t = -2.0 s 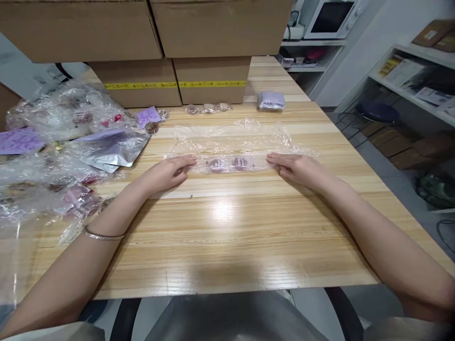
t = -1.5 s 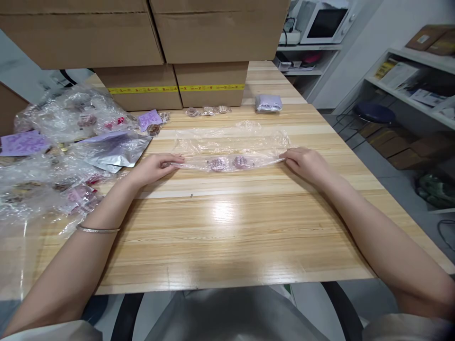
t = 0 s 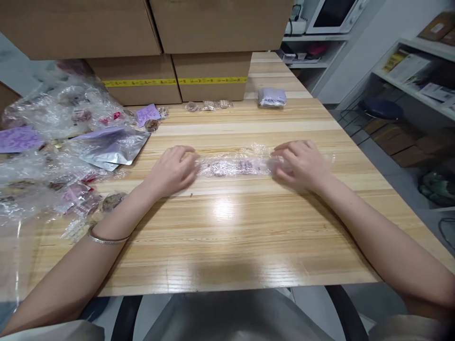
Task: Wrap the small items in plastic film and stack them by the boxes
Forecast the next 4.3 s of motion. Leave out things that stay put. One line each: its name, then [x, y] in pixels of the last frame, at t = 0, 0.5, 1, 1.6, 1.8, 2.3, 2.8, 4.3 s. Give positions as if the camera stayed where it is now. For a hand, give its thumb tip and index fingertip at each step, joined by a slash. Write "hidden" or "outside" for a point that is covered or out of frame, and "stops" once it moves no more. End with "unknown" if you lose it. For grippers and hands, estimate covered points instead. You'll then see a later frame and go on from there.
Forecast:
small pink sweets in clear film: [233, 167] [233, 172] [235, 170] [252, 170] [249, 170] [237, 164] [239, 170] [259, 100]
left hand: [196, 170]/[199, 159] [192, 168]/[198, 168] [209, 181]/[192, 187] [227, 177]/[227, 157] [224, 174]/[230, 165] [232, 187]/[240, 177] [240, 189]/[243, 158] [211, 148]/[219, 153]
right hand: [275, 167]/[270, 157] [275, 164]/[268, 164] [244, 195]/[232, 175] [244, 199]/[250, 202] [254, 190]/[276, 201] [260, 164]/[249, 156] [245, 189]/[238, 178] [262, 98]/[267, 102]

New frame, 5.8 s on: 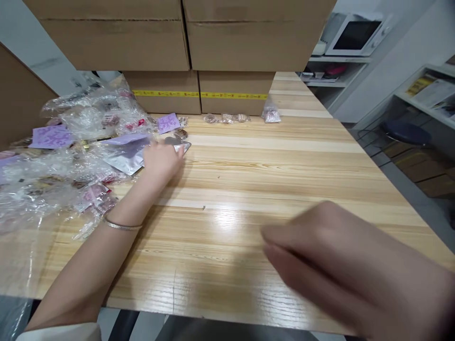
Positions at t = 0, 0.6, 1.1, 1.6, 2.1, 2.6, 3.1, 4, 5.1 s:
purple packet with gold snack bar: [127, 140] [145, 141] [172, 142] [224, 165] [185, 167] [215, 166] [210, 141] [219, 146] hidden
clear plastic film sheet: hidden hidden [184, 155] [256, 193] [269, 175] [286, 183] [278, 160] [278, 213] [248, 234]
silver foil pouch: [146, 154] [163, 155] [145, 167] [180, 189] [221, 192] [185, 189] stops
left hand: [177, 146]/[167, 150] [149, 124]/[149, 128] [233, 155]/[236, 155] [262, 188]/[261, 177] [233, 173]/[241, 175] [267, 199]/[267, 183] [210, 168]/[207, 153] [215, 168]/[202, 154] [258, 224]/[249, 186]
right hand: [238, 233]/[266, 260] [249, 190]/[251, 197] [266, 159]/[246, 186] [253, 171]/[245, 173] [303, 134]/[285, 127] [325, 122]/[304, 117] [342, 118]/[321, 113] [237, 161]/[230, 148] unknown

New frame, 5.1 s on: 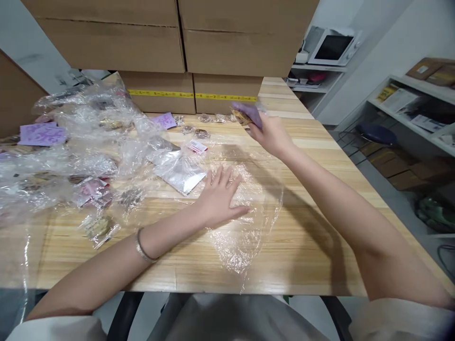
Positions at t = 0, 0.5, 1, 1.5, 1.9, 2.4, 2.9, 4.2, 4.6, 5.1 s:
purple packet with gold snack bar: hidden [235, 175] [242, 181] [241, 191] [244, 194] [241, 194] [242, 195] [253, 186] [250, 177] [247, 178]
clear plastic film sheet: [242, 218] [244, 226] [243, 226] [237, 218] [234, 223] [234, 223] [234, 223] [246, 194] [241, 189] [249, 177]
small red and white box: [197, 147] [197, 147] [197, 147] [248, 152] [249, 151] [242, 135] stops
left hand: [251, 210]/[242, 178] [253, 221]/[252, 199] [258, 214]/[257, 189] [231, 208]/[253, 192] [238, 221]/[253, 195] [234, 215]/[254, 198] [241, 226]/[249, 187] [249, 197]/[248, 175] [254, 191]/[239, 170] [207, 223]/[227, 208]

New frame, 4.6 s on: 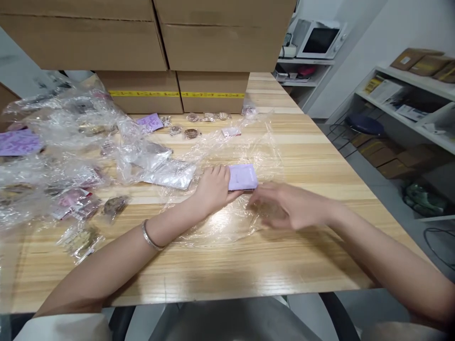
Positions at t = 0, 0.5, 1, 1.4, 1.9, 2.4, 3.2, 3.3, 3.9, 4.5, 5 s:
purple packet with gold snack bar: [240, 177] [237, 178] [237, 178] [244, 195] [244, 196] [244, 195] [247, 200] [247, 200] [250, 195] [252, 200] [252, 193]
clear plastic film sheet: [231, 189] [237, 177] [237, 173] [238, 184] [241, 185] [241, 185] [244, 189] [243, 189] [245, 187] [248, 200] [250, 194]
left hand: [244, 191]/[229, 170] [197, 227]/[217, 211] [180, 176]/[182, 187] [181, 180]/[177, 183] [222, 225]/[234, 198] [195, 205]/[210, 200] [190, 195]/[199, 182] [203, 205]/[210, 191] [196, 206]/[200, 204] [193, 191]/[190, 190] [229, 231]/[225, 224]
right hand: [268, 215]/[255, 208] [293, 207]/[279, 207] [288, 168]/[290, 176] [284, 175]/[291, 187] [262, 216]/[248, 185] [280, 197]/[263, 187] [286, 189]/[284, 172] [286, 201]/[275, 177] [281, 196]/[264, 188] [290, 193]/[279, 178] [249, 217]/[242, 190]

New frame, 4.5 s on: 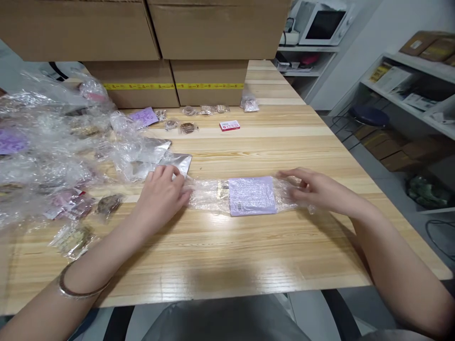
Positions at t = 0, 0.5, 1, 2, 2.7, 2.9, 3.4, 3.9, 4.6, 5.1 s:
purple packet with gold snack bar: [251, 196] [251, 189] [250, 189] [250, 189] [273, 132] [269, 95] [249, 86] stops
clear plastic film sheet: [247, 196] [249, 189] [257, 184] [250, 187] [273, 132] [270, 96] [249, 86] stops
clear plastic film sheet: hidden [135, 155] [135, 155] [135, 155] [135, 155] [135, 155] [135, 155] [135, 155] [138, 159] [233, 152]
left hand: [189, 188]/[187, 187] [227, 229]/[223, 222] [251, 214]/[245, 180] [242, 196]/[255, 186] [221, 165]/[221, 155] [221, 167]/[222, 162] [224, 172]/[229, 165] [188, 166]/[186, 158] [170, 154]/[174, 161] [181, 115]/[204, 124]
right hand: [291, 189]/[279, 173] [248, 214]/[240, 186] [247, 206]/[243, 189] [248, 216]/[242, 178] [280, 137]/[278, 134] [277, 104]/[275, 104] [251, 102]/[252, 99] [238, 119]/[245, 102] [232, 177]/[225, 163] [264, 141]/[235, 138]

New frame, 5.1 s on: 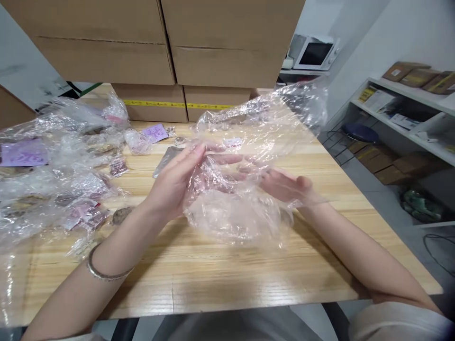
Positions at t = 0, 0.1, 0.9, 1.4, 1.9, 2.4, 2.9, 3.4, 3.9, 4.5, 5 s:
silver foil pouch: [180, 179] [180, 179] [180, 179] [180, 179] [180, 179] [180, 179] [180, 179] [183, 173] [233, 210] [241, 189] [243, 191]
silver foil pouch: [167, 161] [167, 161] [167, 161] [167, 161] [167, 161] [181, 162] [192, 167] [183, 168] [232, 205] [241, 187] [243, 187]
clear plastic film sheet: [245, 175] [249, 197] [282, 185] [244, 205] [232, 213] stops
left hand: [204, 145]/[220, 150] [212, 150]/[225, 147] [237, 190]/[240, 190] [209, 176]/[202, 157] [167, 145]/[168, 147] [190, 169]/[168, 162] [189, 175]/[185, 173] [178, 176]/[172, 168] [223, 214]/[208, 201] [214, 176]/[211, 174] [235, 256]/[237, 238]
right hand: [270, 164]/[242, 157] [280, 160]/[241, 167] [295, 142]/[282, 142] [296, 160]/[289, 154] [232, 222]/[220, 191] [232, 222]/[220, 191] [232, 221]/[220, 190] [230, 219]/[221, 190] [249, 193]/[231, 183] [247, 184]/[253, 192] [258, 252]/[254, 234]

